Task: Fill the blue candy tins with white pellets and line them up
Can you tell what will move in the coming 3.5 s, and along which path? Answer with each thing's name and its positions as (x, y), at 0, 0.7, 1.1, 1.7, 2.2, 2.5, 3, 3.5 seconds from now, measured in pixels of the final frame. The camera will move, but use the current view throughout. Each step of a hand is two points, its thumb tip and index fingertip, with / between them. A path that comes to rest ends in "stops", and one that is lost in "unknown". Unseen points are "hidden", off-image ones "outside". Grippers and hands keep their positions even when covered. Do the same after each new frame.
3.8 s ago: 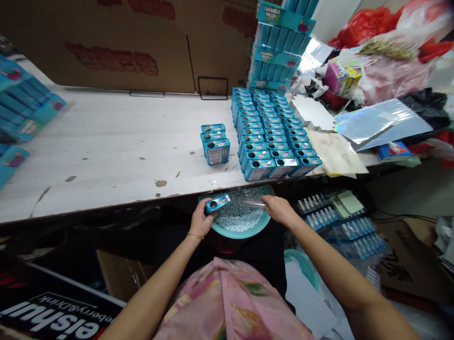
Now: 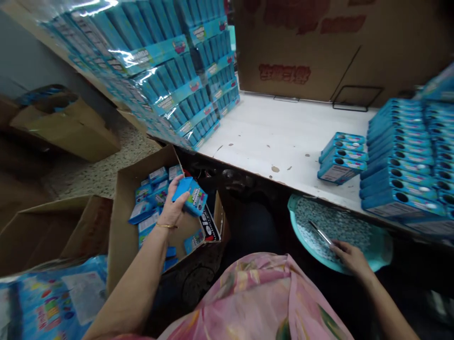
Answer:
metal scoop: (321, 234) (352, 234) (339, 232) (321, 228) (340, 223) (346, 224) (347, 221) (337, 234)
blue candy tin: hidden (261, 240) (259, 232) (279, 213) (305, 207) (319, 214) (324, 217) (313, 208)
right hand: (330, 245)/(327, 242) (366, 246)/(360, 241) unknown

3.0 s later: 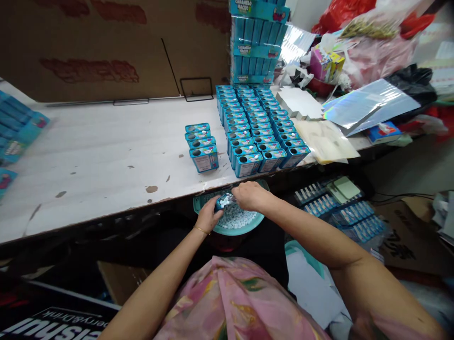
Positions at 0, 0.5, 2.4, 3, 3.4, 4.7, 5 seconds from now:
metal scoop: (229, 198) (241, 205) (232, 206) (233, 199) (228, 201) stops
blue candy tin: (223, 202) (208, 203) (202, 205) (217, 204) (222, 205) (212, 205) (217, 204)
left hand: (222, 209)/(222, 197) (209, 210)/(206, 199) (205, 212)/(200, 202) (217, 211)/(216, 199) (220, 212)/(220, 199) (212, 212)/(210, 200) (216, 213)/(216, 199)
right hand: (237, 198)/(235, 196) (247, 206)/(243, 204) (234, 211)/(231, 206) (244, 204)/(240, 198) (239, 201)/(236, 199) (242, 205)/(237, 201) (239, 203)/(237, 200)

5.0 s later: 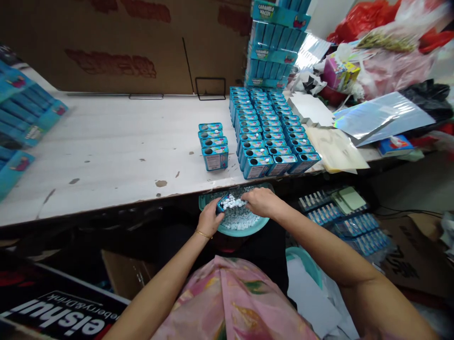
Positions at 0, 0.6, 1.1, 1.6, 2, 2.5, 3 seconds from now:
metal scoop: (236, 201) (255, 202) (237, 209) (238, 209) (240, 205) (230, 201) (248, 201)
blue candy tin: (223, 204) (223, 206) (208, 207) (204, 205) (206, 205) (222, 206) (222, 207)
left hand: (222, 213)/(222, 199) (217, 217)/(220, 201) (211, 214)/(206, 203) (207, 213)/(201, 203) (208, 213)/(204, 202) (219, 214)/(220, 201) (217, 218)/(220, 202)
right hand: (247, 204)/(244, 202) (265, 205)/(262, 201) (240, 215)/(237, 210) (243, 212)/(239, 209) (250, 212)/(244, 206) (242, 208)/(240, 209) (258, 205)/(253, 200)

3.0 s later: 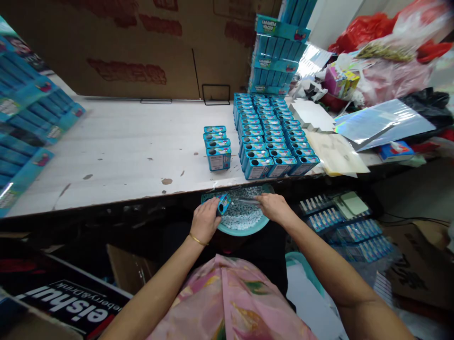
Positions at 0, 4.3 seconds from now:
blue candy tin: (223, 205) (215, 121)
left hand: (218, 216)/(222, 201) (175, 259)/(173, 242)

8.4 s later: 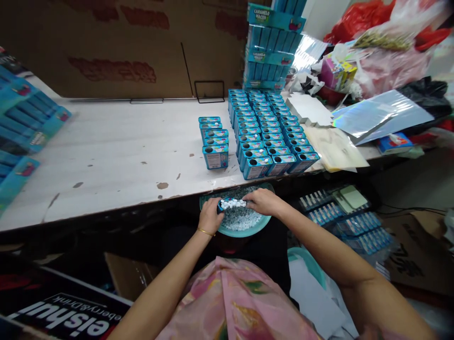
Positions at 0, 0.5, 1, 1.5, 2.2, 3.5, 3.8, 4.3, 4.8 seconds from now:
metal scoop: (236, 203) (241, 199) (236, 208) (241, 200) (240, 199) (239, 206) (241, 205) (246, 200) (254, 198)
blue candy tin: (223, 205) (222, 204) (208, 204) (220, 203) (222, 205) (221, 208) (218, 207) (219, 203) (231, 201)
left hand: (221, 211)/(223, 201) (220, 209)/(222, 199) (209, 208)/(205, 200) (216, 210)/(217, 200) (219, 212)/(222, 201) (216, 214)/(219, 203) (215, 214)/(218, 203) (217, 210)/(216, 199) (232, 208)/(228, 198)
right hand: (247, 206)/(242, 202) (252, 203)/(249, 201) (234, 214)/(230, 210) (252, 207)/(245, 202) (252, 202)/(250, 200) (252, 209)/(246, 206) (254, 210)/(248, 205) (260, 205)/(254, 198) (266, 204)/(261, 196)

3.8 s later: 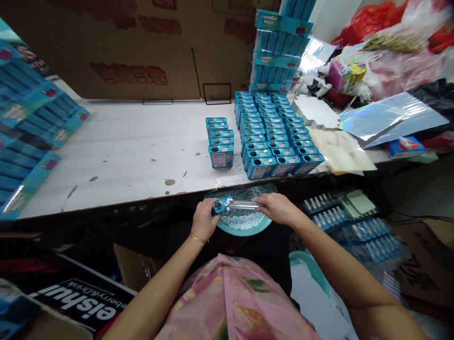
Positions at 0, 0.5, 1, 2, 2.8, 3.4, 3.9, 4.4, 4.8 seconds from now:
metal scoop: (243, 204) (248, 199) (257, 197) (258, 196) (247, 212) (244, 213) (246, 213) (254, 206) (259, 201)
blue candy tin: (221, 205) (222, 201) (234, 200) (224, 164) stops
blue candy tin: hidden hidden hidden hidden outside outside (155, 300) (173, 270) (193, 237)
left hand: (218, 211)/(221, 201) (220, 207)/(220, 197) (235, 206)/(231, 197) (200, 179)/(181, 157) outside outside (147, 295)/(165, 261) (169, 272)/(188, 244) (192, 239)/(195, 228)
right hand: (256, 209)/(250, 204) (262, 204)/(257, 198) (268, 204)/(264, 196) (269, 207)/(265, 197) (254, 220)/(255, 212) (253, 220)/(252, 213) (255, 218)/(252, 213) (257, 198)/(255, 197) (264, 205)/(260, 204)

